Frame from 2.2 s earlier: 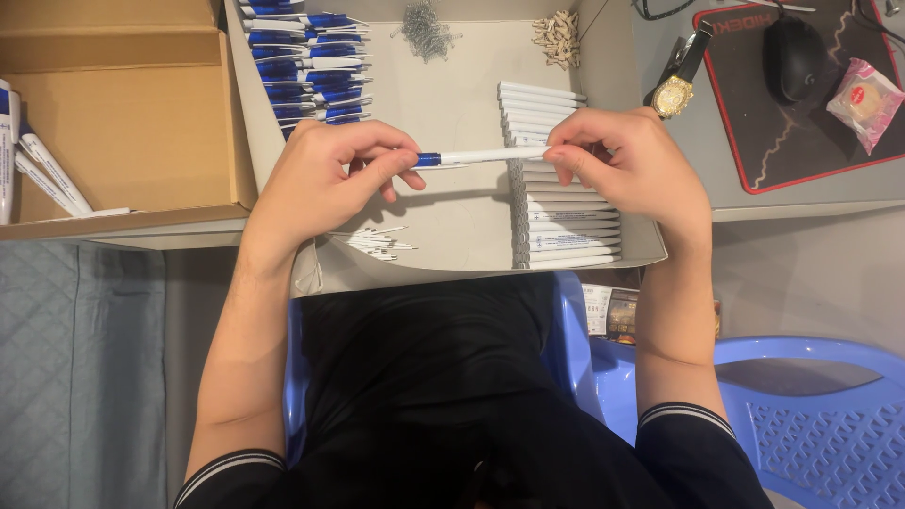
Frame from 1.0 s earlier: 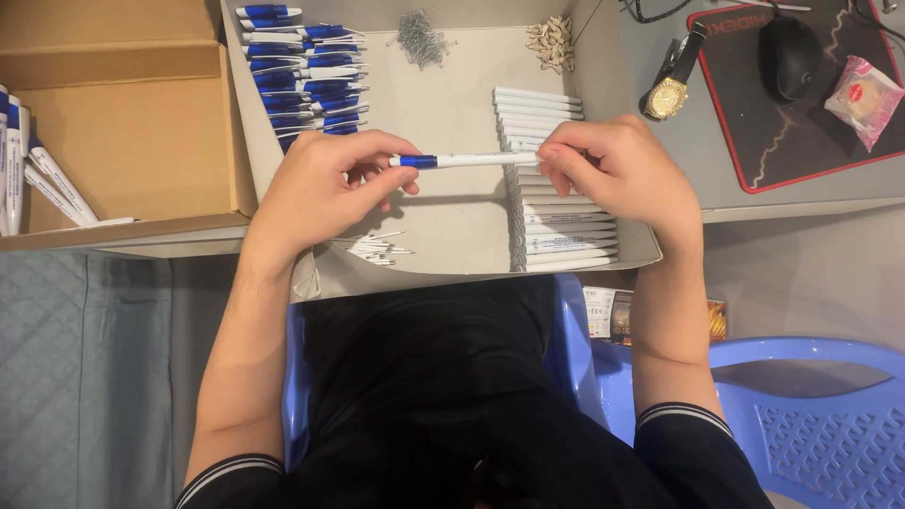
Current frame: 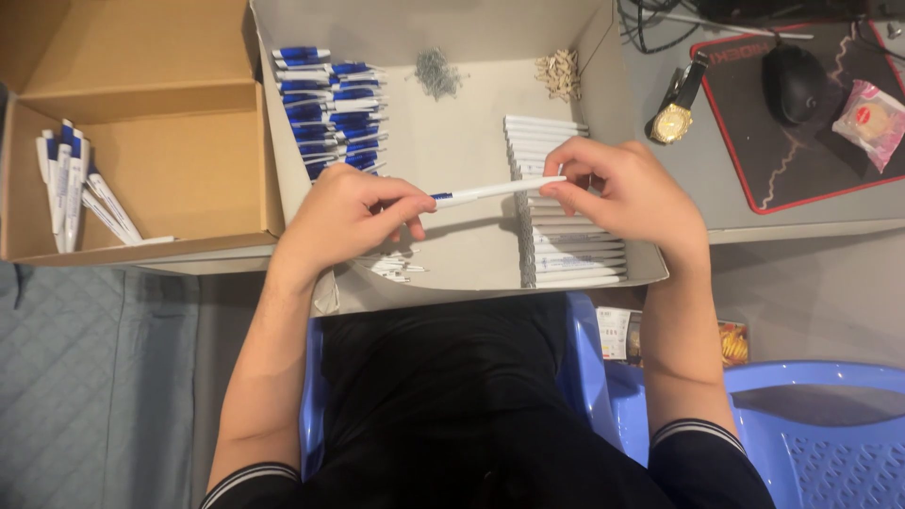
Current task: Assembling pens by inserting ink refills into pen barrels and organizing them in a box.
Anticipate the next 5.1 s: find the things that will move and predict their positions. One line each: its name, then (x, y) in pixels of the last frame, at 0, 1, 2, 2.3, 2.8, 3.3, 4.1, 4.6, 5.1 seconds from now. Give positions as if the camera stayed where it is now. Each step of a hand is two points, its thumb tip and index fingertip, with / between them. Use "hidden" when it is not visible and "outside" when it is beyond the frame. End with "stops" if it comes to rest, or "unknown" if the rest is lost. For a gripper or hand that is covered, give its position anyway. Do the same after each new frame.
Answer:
left hand: (423, 200)/(435, 215) (426, 212)/(432, 220) (438, 228)/(442, 198) (428, 219)/(432, 195) (431, 216)/(434, 207) (430, 212)/(430, 217) (440, 222)/(444, 192) (430, 215)/(434, 199) (436, 210)/(435, 215)
right hand: (555, 186)/(550, 179) (553, 191)/(553, 213) (545, 200)/(549, 197) (549, 187)/(556, 209) (549, 188)/(555, 210) (546, 196)/(548, 201) stops

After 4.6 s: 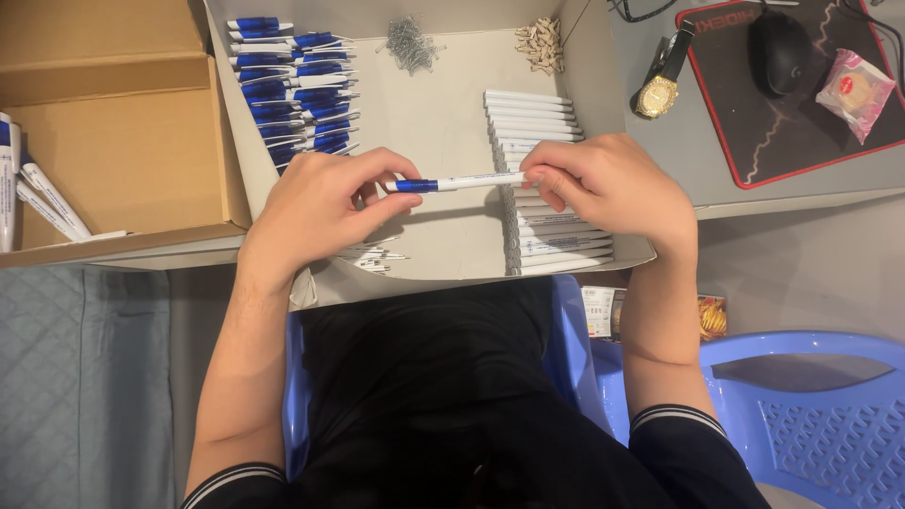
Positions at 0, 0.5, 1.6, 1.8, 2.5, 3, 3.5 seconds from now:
blue pen cap with white clip: (414, 185) (416, 188) (423, 194) (417, 190) (414, 184) (418, 180) (406, 169)
left hand: (409, 199)/(413, 181) (414, 194)/(413, 199) (414, 200)/(422, 177) (417, 216)/(423, 173) (408, 191)/(414, 196) (400, 172)/(396, 210) (399, 177)/(407, 173)
right hand: (535, 167)/(538, 189) (537, 169)/(535, 183) (532, 176)/(530, 175) (534, 169)/(532, 181) (534, 172)/(533, 178) (534, 177)/(531, 171) (539, 172)/(529, 164)

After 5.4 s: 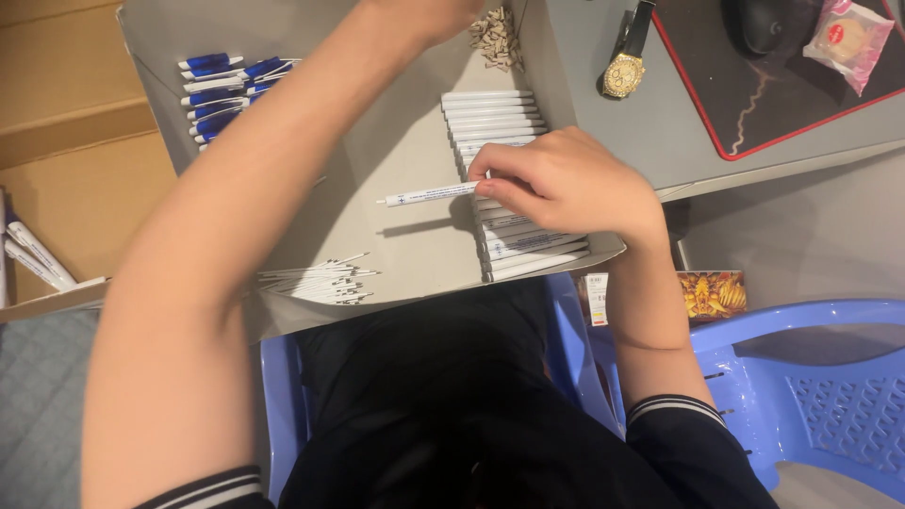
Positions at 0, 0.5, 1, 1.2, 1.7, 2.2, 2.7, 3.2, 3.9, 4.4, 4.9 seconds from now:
white pen barrel: (440, 192) (439, 196) (440, 206) (440, 206) (439, 206) (440, 204) (440, 204) (440, 204) (469, 207) (489, 208) (478, 205)
blue pen cap with white clip: hidden hidden (337, 24) (276, 29) hidden hidden hidden hidden hidden hidden hidden
thin white ink refill: (382, 202) (382, 206) (386, 221) (386, 219) (385, 216) (387, 215) (387, 215) hidden hidden hidden hidden
right hand: (487, 181)/(490, 189) (486, 182)/(488, 192) (483, 192)/(488, 197) (482, 192)/(490, 199) (482, 193)/(488, 198) (481, 195)/(487, 198) (481, 195)/(488, 199) (481, 196)/(483, 196) (478, 208)/(485, 202) (476, 224)/(481, 207) (475, 209)/(475, 204)

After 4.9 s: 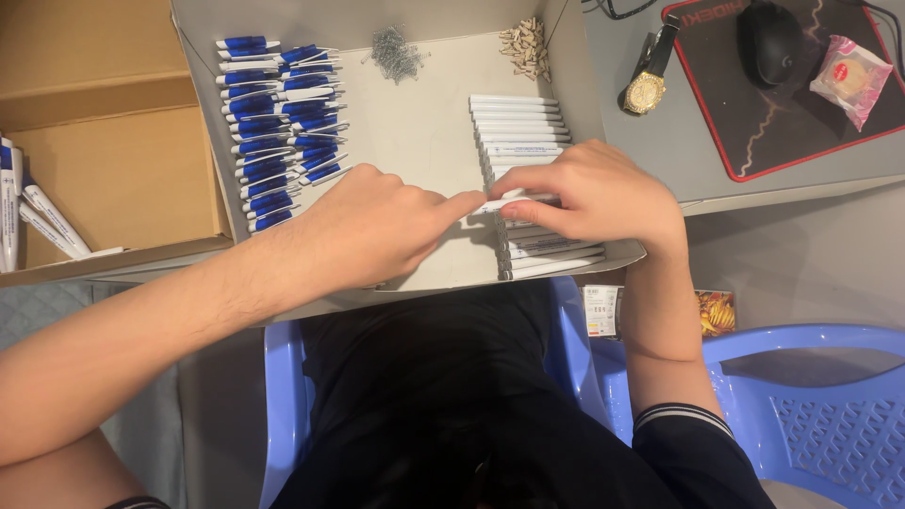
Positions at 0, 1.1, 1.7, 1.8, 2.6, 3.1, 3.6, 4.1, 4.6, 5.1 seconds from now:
white pen barrel: (509, 204) hidden hidden hidden (519, 186) stops
small metal spring: hidden hidden hidden hidden hidden hidden hidden (468, 190) (464, 197) (453, 176)
left hand: (432, 226)/(464, 213) (367, 221)/(387, 209) (303, 253)/(305, 254) (293, 259)/(298, 262) (350, 270)/(338, 255) (359, 257)/(347, 246) (466, 228)/(480, 200) (463, 206)/(476, 195) (457, 199)/(464, 200) (448, 171)/(459, 172)
right hand: (507, 207)/(505, 203) (525, 189)/(479, 190) (525, 191)/(477, 186) (526, 192)/(479, 187) (518, 197)/(502, 177) (513, 201)/(511, 187) (523, 200)/(506, 181) (525, 194)/(504, 178) (524, 196)/(501, 182) (526, 197)/(506, 186)

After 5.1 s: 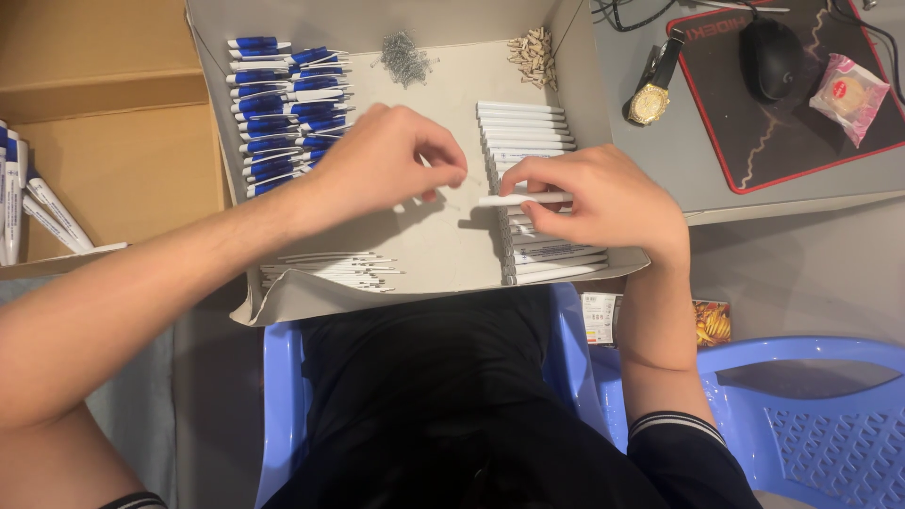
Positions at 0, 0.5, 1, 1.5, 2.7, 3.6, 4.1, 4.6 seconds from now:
white pen barrel: (526, 198) (526, 198) (524, 197) (534, 178) hidden hidden hidden hidden
white pen with blue cap: (13, 199) (13, 199) (13, 199) (13, 199) (13, 199) outside (3, 188) (58, 90)
left hand: (456, 176)/(467, 178) (383, 27)/(390, 29) (382, 46)/(391, 45) (256, 10)/outside (61, 178)/(7, 165) (62, 179)/(20, 179) (38, 166)/(13, 173) (95, 109)/(63, 73)
right hand: (532, 204)/(513, 192) (536, 203)/(513, 193) (534, 202)/(510, 191) (533, 184)/(522, 175) (555, 268)/(571, 261) (565, 269)/(575, 271) (548, 254)/(552, 253) (525, 222)/(528, 225)

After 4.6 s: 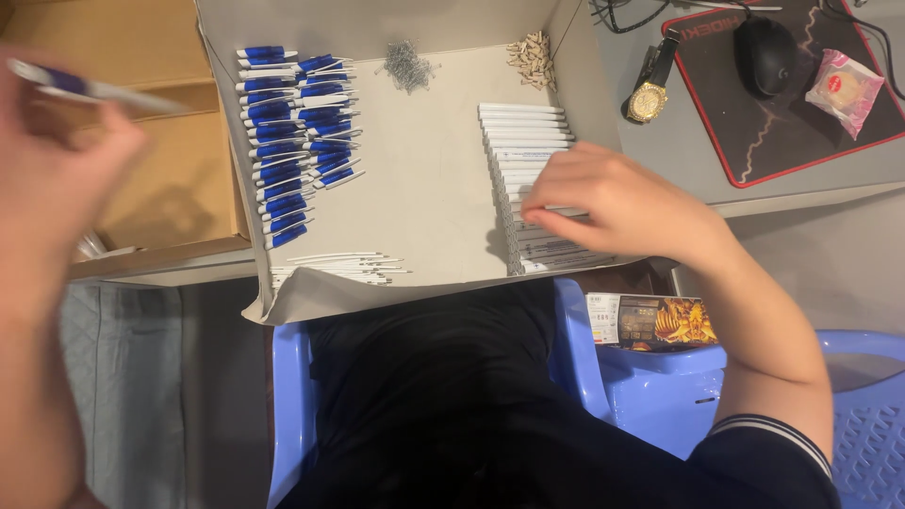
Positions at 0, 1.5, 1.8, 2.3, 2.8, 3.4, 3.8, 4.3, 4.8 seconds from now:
white pen with blue cap: (99, 91) (458, 216) stops
left hand: (111, 120)/(82, 86) (396, 238)/(410, 213) (399, 231)/(413, 211) (400, 231)/(416, 209) (403, 237)/(419, 220) (407, 236)/(423, 210) (401, 235)/(403, 221) stops
right hand: (530, 218)/(533, 222) (529, 198)/(561, 223) (527, 196)/(559, 220) (529, 194)/(551, 221) (529, 196)/(558, 222) (527, 190)/(553, 216) (527, 192)/(544, 219) stops

